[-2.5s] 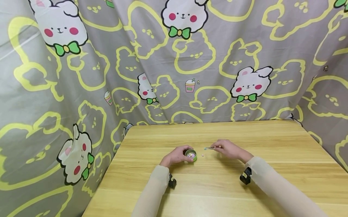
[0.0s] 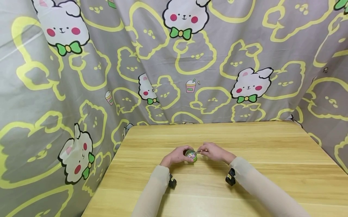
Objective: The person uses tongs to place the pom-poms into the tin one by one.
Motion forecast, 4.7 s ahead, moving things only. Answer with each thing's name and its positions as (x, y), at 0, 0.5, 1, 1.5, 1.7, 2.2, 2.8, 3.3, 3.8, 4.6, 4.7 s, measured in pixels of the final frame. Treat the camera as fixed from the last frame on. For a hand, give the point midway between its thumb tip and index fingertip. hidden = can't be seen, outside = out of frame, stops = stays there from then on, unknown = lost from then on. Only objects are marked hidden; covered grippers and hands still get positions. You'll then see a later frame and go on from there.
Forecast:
small metal tongs: (200, 151) (200, 152) (200, 151) (203, 149) (204, 149) (208, 149) (210, 152) stops
right hand: (199, 154) (200, 154) (200, 153) (203, 151) (205, 151) (208, 151) (210, 154) stops

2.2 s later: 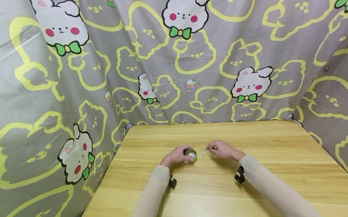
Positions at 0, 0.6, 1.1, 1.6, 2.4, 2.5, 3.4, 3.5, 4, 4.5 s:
pale pink pom-pom: (203, 156) (203, 156) (203, 156) (203, 156) (203, 156) (204, 155) (206, 153) (206, 152) (201, 151) (194, 151)

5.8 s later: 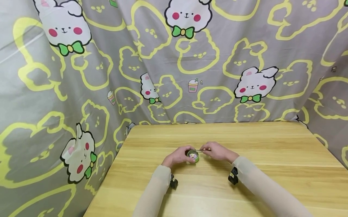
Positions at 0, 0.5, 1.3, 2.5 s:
small metal tongs: (202, 150) (205, 149) (216, 148) (215, 153)
right hand: (202, 152) (206, 151) (216, 151) (217, 156)

